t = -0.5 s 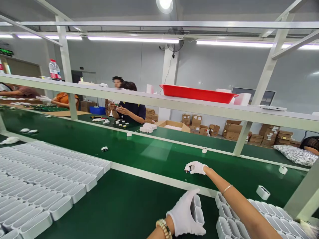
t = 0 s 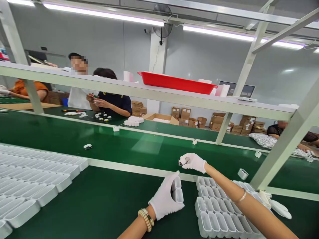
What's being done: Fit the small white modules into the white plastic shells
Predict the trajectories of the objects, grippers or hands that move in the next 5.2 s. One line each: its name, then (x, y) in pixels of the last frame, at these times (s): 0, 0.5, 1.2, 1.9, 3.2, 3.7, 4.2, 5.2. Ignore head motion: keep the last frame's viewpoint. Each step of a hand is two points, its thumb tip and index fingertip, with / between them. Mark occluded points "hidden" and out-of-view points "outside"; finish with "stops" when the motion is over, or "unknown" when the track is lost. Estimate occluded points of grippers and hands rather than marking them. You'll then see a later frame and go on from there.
pair of white plastic shells: (178, 189) (182, 199) (182, 201) (182, 202) (189, 234) outside outside outside
small white module: (182, 161) (191, 189) (190, 189) (189, 190) hidden (217, 229) (215, 231) (208, 232)
left hand: (182, 207)/(179, 174) (182, 206)/(185, 181) (181, 205)/(184, 181) (181, 203)/(187, 182) outside/(179, 189) (192, 232)/(190, 208) unknown
right hand: (180, 162)/(181, 162) (191, 195)/(184, 187) (191, 197)/(182, 189) (188, 198)/(183, 192) unknown

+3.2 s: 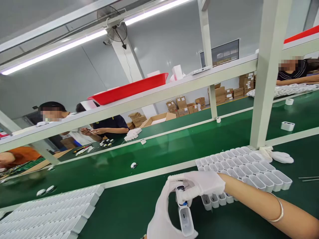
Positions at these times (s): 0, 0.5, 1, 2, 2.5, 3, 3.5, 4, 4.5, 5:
pair of white plastic shells: (184, 212) (179, 225) (180, 225) (181, 226) (175, 211) (166, 190) (164, 190) (164, 192) (164, 196) (163, 197)
small white module: hidden (180, 206) (181, 209) (183, 210) (180, 198) (166, 183) (164, 182) (166, 184) (167, 187) (167, 187)
small white module: (134, 165) (134, 165) (134, 165) (134, 165) (134, 165) (142, 171) (152, 178) (162, 185) (161, 197) (158, 200)
left hand: (187, 229)/(165, 181) (185, 210)/(182, 191) unknown

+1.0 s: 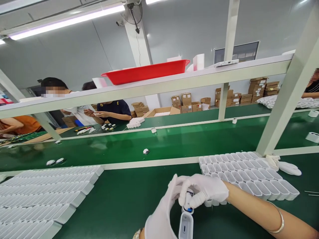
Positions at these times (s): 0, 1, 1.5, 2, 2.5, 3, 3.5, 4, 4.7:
pair of white plastic shells: (187, 218) (189, 218) (180, 203) (169, 182) (168, 181) (169, 183) (170, 187) (169, 187) (169, 190)
small white module: (188, 202) (189, 203) (183, 191) (168, 175) (168, 174) (169, 175) (171, 179) (171, 178) (174, 182)
small white module: (146, 151) (146, 151) (146, 151) (155, 158) (164, 166) (175, 175) (171, 187) (169, 189) (169, 193)
right hand: (188, 214)/(177, 206) (195, 233)/(171, 197) (183, 180)/(177, 158) unknown

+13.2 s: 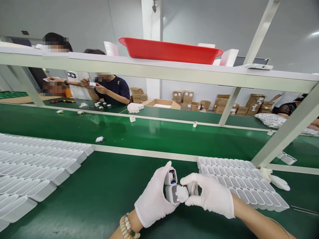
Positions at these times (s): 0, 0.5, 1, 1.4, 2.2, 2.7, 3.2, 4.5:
pair of white plastic shells: (172, 187) (172, 188) (172, 189) (173, 189) (176, 193) (178, 199) (178, 202) (180, 201)
small white module: (171, 177) (173, 177) (173, 178) (174, 179) (175, 182) (177, 187) (177, 189) (179, 190)
small white module: (182, 194) (181, 196) (181, 197) (181, 197) (181, 202) (183, 208) stops
left hand: (176, 193)/(170, 163) (177, 194)/(171, 163) (178, 194)/(174, 164) (180, 196)/(174, 164) (181, 202)/(174, 168) (181, 208)/(176, 172) (181, 208)/(174, 173) (183, 211)/(177, 174)
right hand: (187, 204)/(181, 188) (190, 204)/(188, 202) (189, 206)/(189, 201) (188, 206)/(189, 204) (176, 204)/(174, 175) (179, 219)/(168, 199) (179, 213)/(167, 200) (182, 227)/(172, 197)

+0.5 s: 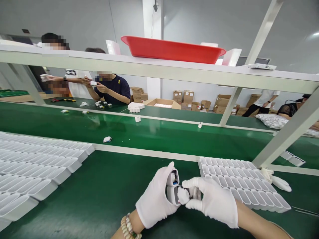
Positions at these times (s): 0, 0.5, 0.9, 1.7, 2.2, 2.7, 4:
pair of white plastic shells: (173, 188) (174, 189) (174, 189) (177, 193) (179, 199) (180, 202) (182, 201)
small white module: (174, 177) (175, 178) (175, 179) (177, 182) (179, 187) (178, 189) (180, 190)
small white module: (183, 196) (183, 197) (183, 197) (183, 202) (185, 208) stops
left hand: (178, 194)/(173, 163) (179, 194)/(175, 164) (181, 196)/(175, 164) (182, 202)/(175, 168) (182, 208)/(177, 172) (182, 208)/(176, 173) (185, 211)/(179, 174)
right hand: (191, 204)/(190, 202) (191, 207)/(190, 201) (189, 206)/(190, 204) (178, 205)/(175, 175) (181, 220)/(170, 199) (182, 213)/(168, 200) (184, 227)/(173, 197)

